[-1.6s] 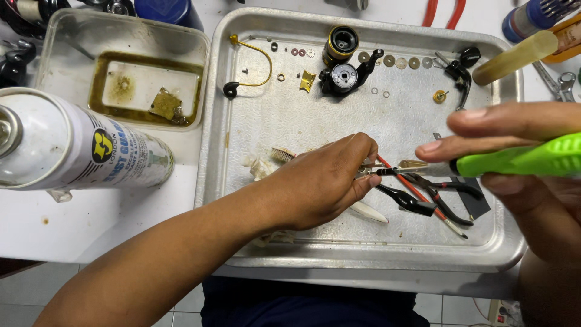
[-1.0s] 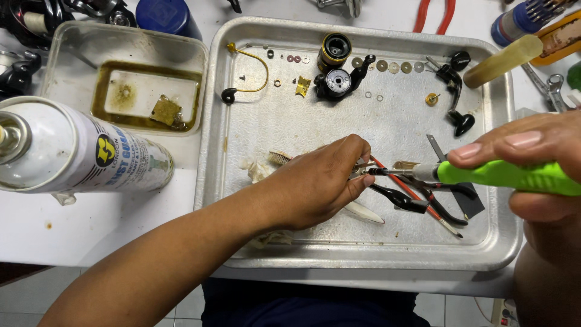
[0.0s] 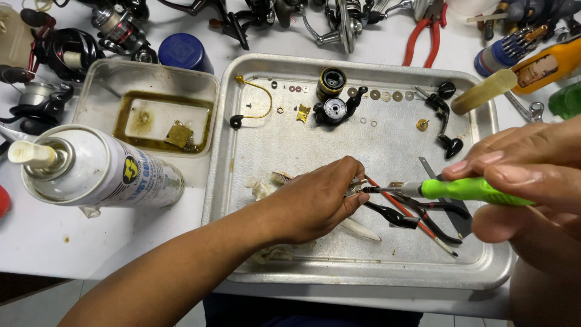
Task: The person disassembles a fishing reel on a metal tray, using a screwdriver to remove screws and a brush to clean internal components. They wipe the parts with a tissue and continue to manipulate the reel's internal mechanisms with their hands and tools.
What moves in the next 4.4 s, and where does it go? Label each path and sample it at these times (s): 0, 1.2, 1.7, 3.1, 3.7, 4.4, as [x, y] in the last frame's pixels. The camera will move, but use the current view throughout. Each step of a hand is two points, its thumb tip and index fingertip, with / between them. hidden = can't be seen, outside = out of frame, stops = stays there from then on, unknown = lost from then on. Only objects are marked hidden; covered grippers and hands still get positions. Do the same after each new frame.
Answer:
green-handled screwdriver: [445, 189] [441, 189] [460, 208] [427, 231] stops
cream and black fishing reel body: [354, 192] [355, 197] [338, 197] [335, 226] [338, 228] [339, 229]
left hand: [366, 199]/[357, 183] [367, 204]/[359, 186] [354, 201]/[363, 176] [341, 196]/[349, 191] [343, 203]/[352, 187] [344, 206]/[356, 189]
right hand: [502, 219]/[499, 162] [462, 213]/[497, 173] [510, 244]/[513, 218] [448, 243]/[442, 223] [453, 236]/[446, 227] [451, 248]/[445, 240]

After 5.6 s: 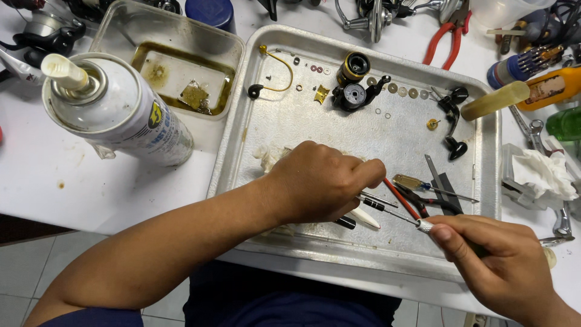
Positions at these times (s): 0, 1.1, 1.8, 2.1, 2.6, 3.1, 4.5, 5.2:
green-handled screwdriver: [427, 226] [429, 226] [428, 227] [428, 229] [433, 238] [430, 230] [437, 231] [430, 230]
left hand: [348, 188]/[364, 177] [351, 188]/[367, 177] [355, 196]/[371, 181] [351, 191]/[367, 180] [355, 198]/[369, 181] [351, 193]/[368, 179] [356, 199]/[370, 182] [353, 187]/[366, 180]
right hand: [437, 235]/[426, 226] [437, 236]/[427, 218] [440, 241]/[435, 223] [436, 236]/[427, 226] [439, 261]/[445, 236] [443, 237]/[432, 226] [450, 250]/[447, 228] [441, 238]/[430, 231]

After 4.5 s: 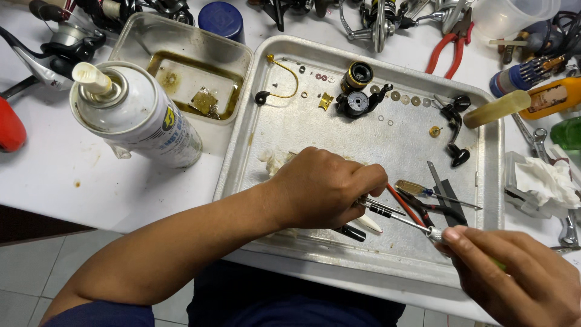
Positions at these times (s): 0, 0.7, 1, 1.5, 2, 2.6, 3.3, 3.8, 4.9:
green-handled screwdriver: [436, 235] [431, 236] [432, 235] [431, 240] [426, 243] [426, 243] [433, 239] [428, 238] [425, 238]
left hand: [357, 202]/[371, 187] [354, 191]/[367, 185] [355, 201]/[372, 186] [357, 185]/[364, 189] [358, 203]/[371, 191] [357, 184]/[365, 191] [355, 206]/[375, 186] [354, 190]/[371, 185] [360, 181]/[366, 186]
right hand: [448, 254]/[445, 232] [442, 243]/[432, 237] [439, 255]/[439, 235] [440, 249]/[428, 232] [435, 253]/[434, 236] [438, 244]/[415, 236] [441, 252]/[440, 237] [440, 242]/[430, 236] [434, 242]/[424, 232]

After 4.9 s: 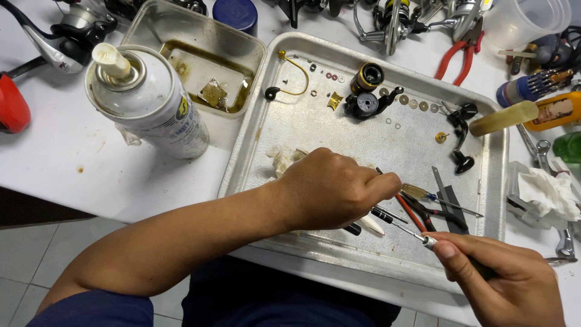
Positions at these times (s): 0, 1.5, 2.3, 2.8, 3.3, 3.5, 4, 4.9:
green-handled screwdriver: [430, 243] [436, 244] [424, 178] stops
cream and black fishing reel body: [350, 225] [354, 224] [397, 182] [403, 189] [391, 234] [398, 220] [401, 180] [386, 155]
black reel crank handle: [461, 134] [461, 134] [461, 134] [461, 134] [461, 134] [461, 134] [461, 134] [520, 147]
left hand: [369, 182]/[376, 187] [362, 199]/[387, 188] [397, 167]/[418, 142] [401, 198]/[416, 176] [370, 238]/[385, 215] [382, 227]/[396, 206] [389, 194]/[389, 167] [386, 157]/[386, 123]
right hand: [439, 247]/[429, 237] [442, 251]/[436, 236] [450, 186]/[447, 164] [450, 221]/[449, 212] [458, 280]/[430, 289] [464, 258]/[431, 256] [482, 165]/[488, 154] [539, 145]/[562, 145]

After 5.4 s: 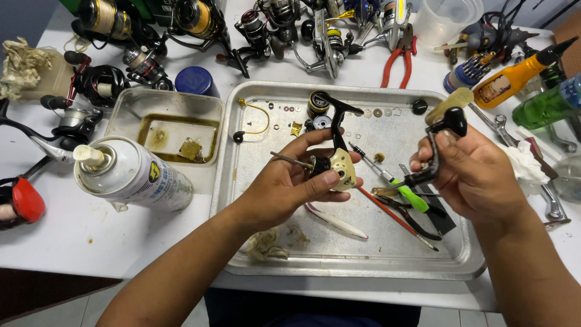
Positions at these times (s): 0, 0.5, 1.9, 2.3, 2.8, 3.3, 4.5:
black reel crank handle: [433, 162] [434, 167] [414, 207] [405, 208] [437, 202] [422, 218] [421, 161]
left hand: [335, 178]/[342, 136] [333, 183]/[348, 140] [339, 183]/[338, 138] [342, 188]/[346, 144] [339, 189]/[346, 146] [339, 191]/[347, 148] [334, 192]/[346, 152]
right hand: [439, 140]/[438, 137] [442, 159]/[452, 114] [410, 220]/[464, 196] [400, 223]/[452, 198] [436, 208]/[492, 185] [416, 228]/[472, 206] [413, 163]/[434, 165]

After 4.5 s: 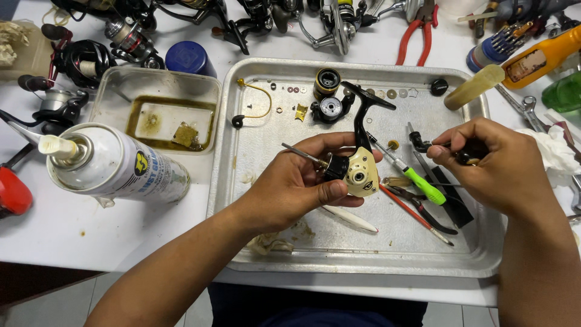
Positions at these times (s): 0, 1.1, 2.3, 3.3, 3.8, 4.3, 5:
cream and black fishing reel body: [360, 171] [358, 169] [358, 160] [351, 176] [377, 222] [381, 223] [357, 176]
black reel crank handle: [440, 150] [451, 136] [418, 207] [372, 201] hidden hidden [374, 208]
left hand: [346, 189]/[360, 141] [349, 191]/[357, 138] [355, 187]/[354, 131] [349, 185]/[358, 153] [388, 258]/[397, 223] [379, 246]/[397, 244] [361, 200]/[364, 159]
right hand: [432, 152]/[457, 155] [446, 147]/[448, 132] [415, 216]/[424, 198] [385, 210]/[386, 200] [392, 200]/[382, 193] [388, 212]/[378, 199] [392, 225]/[386, 210]

